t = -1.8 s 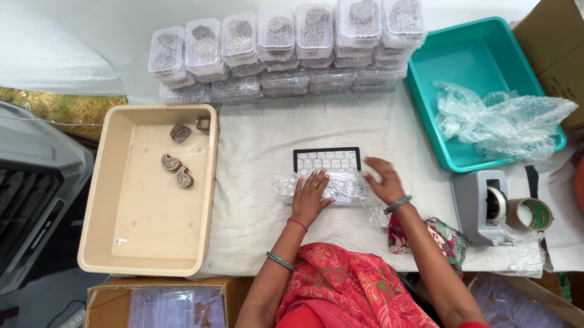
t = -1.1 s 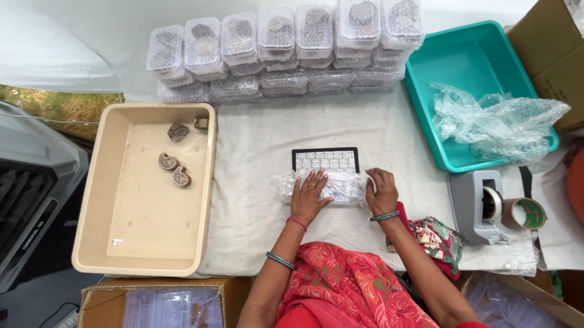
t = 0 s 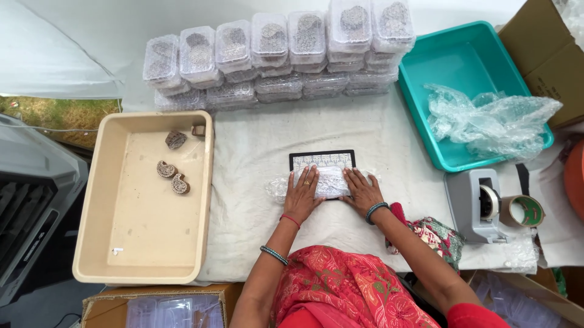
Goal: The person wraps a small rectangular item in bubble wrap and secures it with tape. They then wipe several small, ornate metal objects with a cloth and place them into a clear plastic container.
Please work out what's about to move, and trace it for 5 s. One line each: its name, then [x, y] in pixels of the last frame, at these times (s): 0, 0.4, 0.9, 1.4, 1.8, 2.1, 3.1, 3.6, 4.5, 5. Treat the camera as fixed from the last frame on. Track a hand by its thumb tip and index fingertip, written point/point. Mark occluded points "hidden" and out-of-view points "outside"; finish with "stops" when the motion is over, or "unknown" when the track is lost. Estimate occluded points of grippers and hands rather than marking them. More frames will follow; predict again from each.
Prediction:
strip of clear tape: hidden hidden hidden hidden hidden hidden [489, 232] [493, 237] [492, 231] [399, 196]
right hand: [339, 197]/[344, 172] [354, 203]/[360, 180] [525, 210]/[527, 208] [508, 232]/[504, 233] [503, 234]/[500, 232] [487, 216]/[485, 220] [496, 239]/[497, 241] [498, 244]/[497, 247] [497, 242]/[498, 242] [433, 216]/[439, 214]

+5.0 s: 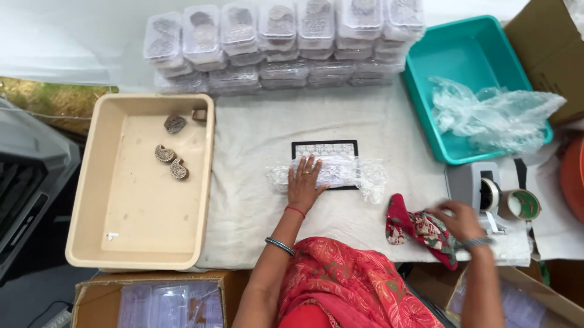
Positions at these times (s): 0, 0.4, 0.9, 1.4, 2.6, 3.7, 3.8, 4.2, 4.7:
strip of clear tape: [399, 190] [326, 159] [323, 158] hidden hidden hidden hidden hidden hidden
left hand: [328, 186]/[319, 159] [329, 185]/[320, 159] [328, 187]/[320, 160] [327, 186]/[320, 160] [350, 188]/[352, 159] [347, 180]/[349, 160] [345, 180]/[348, 161] [345, 182]/[350, 159] [342, 181]/[340, 161]
right hand: [432, 211]/[438, 210] [330, 165]/[333, 165] [327, 166]/[330, 153] [350, 146]/[356, 144] [352, 178]/[355, 155] [351, 171]/[357, 161] [351, 170]/[361, 160] [351, 168]/[358, 160] [348, 171]/[352, 159]

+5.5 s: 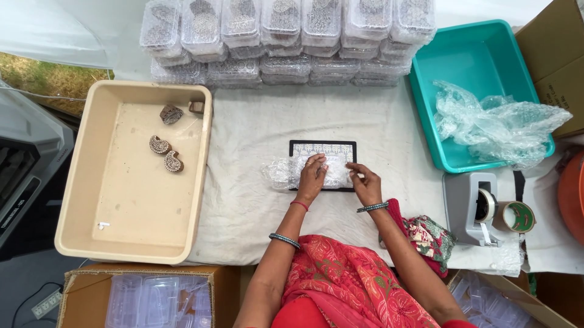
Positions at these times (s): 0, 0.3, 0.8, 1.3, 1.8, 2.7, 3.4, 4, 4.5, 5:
left hand: [327, 167]/[327, 161] [322, 163]/[326, 160] [318, 161]/[317, 165] [321, 184]/[323, 166] [317, 183]/[323, 168] [328, 198]/[322, 176] [324, 196]/[324, 174] [327, 196]/[326, 172] [324, 188]/[323, 171] [321, 183]/[323, 176]
right hand: [350, 175]/[348, 163] [335, 178]/[333, 167] [326, 183]/[327, 165] [331, 180]/[329, 163] [321, 198]/[327, 170] [328, 185]/[323, 168] [327, 179]/[321, 164] [326, 181]/[322, 165] [495, 229]/[498, 227] [486, 235]/[486, 235]

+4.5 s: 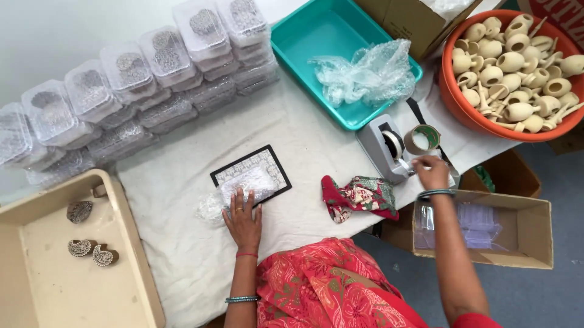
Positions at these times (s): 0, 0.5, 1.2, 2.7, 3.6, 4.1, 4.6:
bubble-wrapped small plastic box: [246, 187] [248, 192] [249, 190] [247, 189] [242, 194] [237, 194] [234, 195]
strip of clear tape: [407, 167] [408, 168] [414, 161] [409, 170] [386, 177] [244, 185] [243, 185]
right hand: [414, 161]/[415, 158] [412, 168]/[412, 168] [418, 161]/[420, 164] [415, 180]/[416, 180] [389, 177]/[395, 174] [243, 183]/[247, 180] [244, 184]/[247, 181]

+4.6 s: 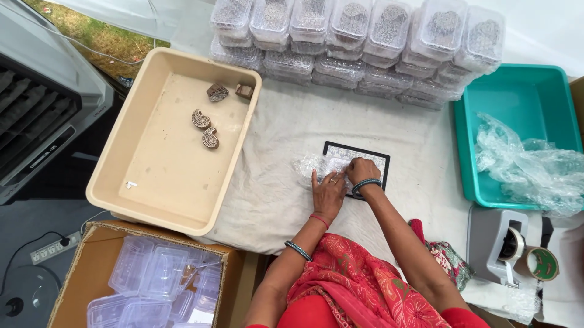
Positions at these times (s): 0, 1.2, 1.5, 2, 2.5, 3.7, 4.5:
left hand: [346, 189]/[345, 176] [344, 188]/[342, 181] [339, 183]/[342, 174] [343, 190]/[347, 177] [344, 186]/[346, 182] [318, 165]/[325, 162] [315, 189]/[319, 178]
right hand: [349, 168]/[351, 168] [352, 183]/[350, 169] [350, 182]/[350, 171] [352, 186]/[352, 171] stops

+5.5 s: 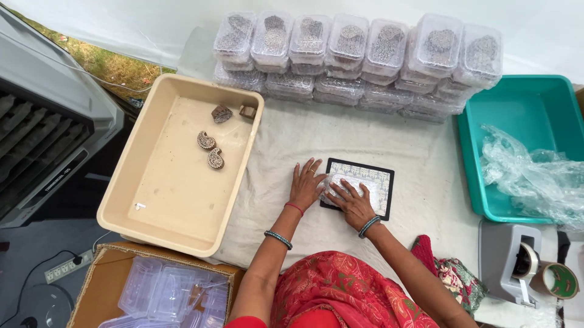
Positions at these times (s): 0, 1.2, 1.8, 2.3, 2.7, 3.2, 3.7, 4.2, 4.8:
left hand: [322, 189]/[325, 176] [325, 186]/[322, 179] [340, 203]/[332, 179] [322, 192]/[324, 178] [350, 209]/[345, 184] [338, 208]/[342, 183] [352, 213]/[345, 183] [347, 212]/[347, 184] [352, 201]/[348, 188]
right hand: [348, 205]/[325, 192] [347, 203]/[335, 184] [354, 197]/[350, 177] [350, 190]/[351, 190] [353, 188]/[353, 184] [353, 200]/[354, 192] [355, 185]/[360, 187] [358, 198]/[355, 184] [360, 207]/[353, 189]

